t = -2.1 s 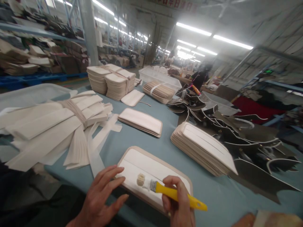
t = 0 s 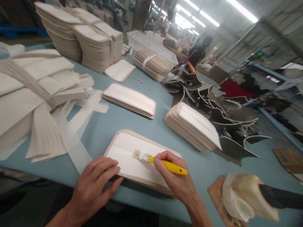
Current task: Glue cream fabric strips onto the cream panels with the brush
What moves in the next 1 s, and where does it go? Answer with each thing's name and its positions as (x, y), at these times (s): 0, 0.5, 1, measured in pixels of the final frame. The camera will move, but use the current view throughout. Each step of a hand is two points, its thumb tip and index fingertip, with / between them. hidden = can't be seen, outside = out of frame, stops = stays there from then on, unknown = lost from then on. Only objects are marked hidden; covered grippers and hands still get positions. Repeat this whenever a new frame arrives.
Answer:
yellow-handled glue brush: (160, 162) (198, 177) (205, 182)
right hand: (156, 159)/(156, 166) (196, 174)/(196, 181) (203, 179)/(203, 188)

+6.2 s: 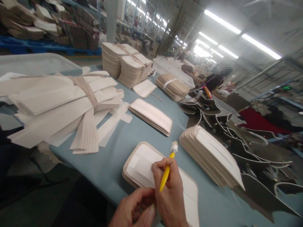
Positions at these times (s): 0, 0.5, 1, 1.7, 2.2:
yellow-handled glue brush: (169, 167) (160, 160) (158, 157) stops
cream fabric strip: (151, 175) (150, 174) (152, 171) (159, 177) (161, 178)
right hand: (156, 164)/(158, 170) (150, 158)/(151, 163) (149, 157)/(149, 159) (149, 157)/(149, 157) (149, 157)/(149, 156)

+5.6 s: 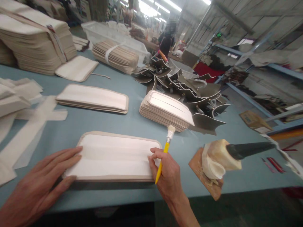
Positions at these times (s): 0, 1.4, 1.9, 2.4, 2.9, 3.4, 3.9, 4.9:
yellow-handled glue brush: (164, 154) (160, 150) (162, 150) (168, 140) (138, 133) (144, 135) (143, 133) (150, 136)
cream fabric strip: (116, 155) (122, 156) (121, 156) (121, 159) (121, 156) stops
left hand: (70, 173)/(81, 156) (94, 147)/(84, 153) (92, 149)/(85, 151) (99, 128)/(99, 126) (124, 133)/(124, 126) (112, 131)/(111, 122) (122, 150)/(119, 127) (114, 151)/(111, 126)
right hand: (153, 156)/(151, 159) (151, 157)/(150, 153) (154, 157)/(151, 153) (156, 143)/(155, 138) (130, 137)/(129, 134) (136, 138)/(136, 136) (132, 142)/(135, 136) (133, 155)/(141, 136)

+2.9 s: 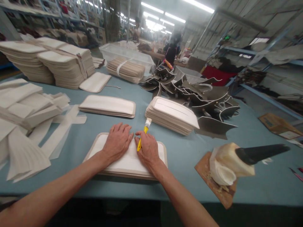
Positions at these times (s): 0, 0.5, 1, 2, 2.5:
yellow-handled glue brush: (144, 134) (150, 136) (149, 135) (155, 137) (163, 139)
left hand: (132, 134)/(132, 128) (122, 132)/(121, 124) (130, 149)/(128, 129) (124, 150)/(121, 128) (108, 148)/(107, 129)
right hand: (137, 138)/(136, 136) (142, 139)/(143, 137) (139, 143)/(141, 137) (140, 155)/(147, 137) (149, 155)/(155, 139)

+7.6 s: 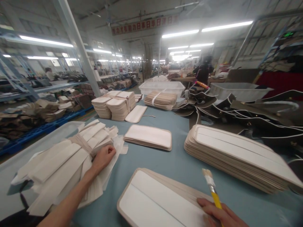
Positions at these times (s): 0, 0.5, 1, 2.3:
yellow-handled glue brush: hidden hidden (216, 207) (218, 215)
cream fabric strip: (110, 161) (117, 166) (122, 158) (120, 164)
left hand: (118, 151)/(115, 152) (119, 150)/(116, 153) (139, 151)/(136, 147) (134, 154)/(130, 156)

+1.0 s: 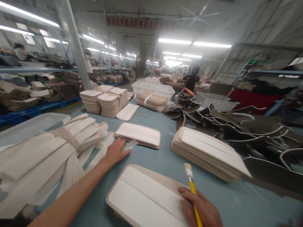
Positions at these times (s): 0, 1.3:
left hand: (129, 148)/(126, 145) (125, 151)/(121, 152)

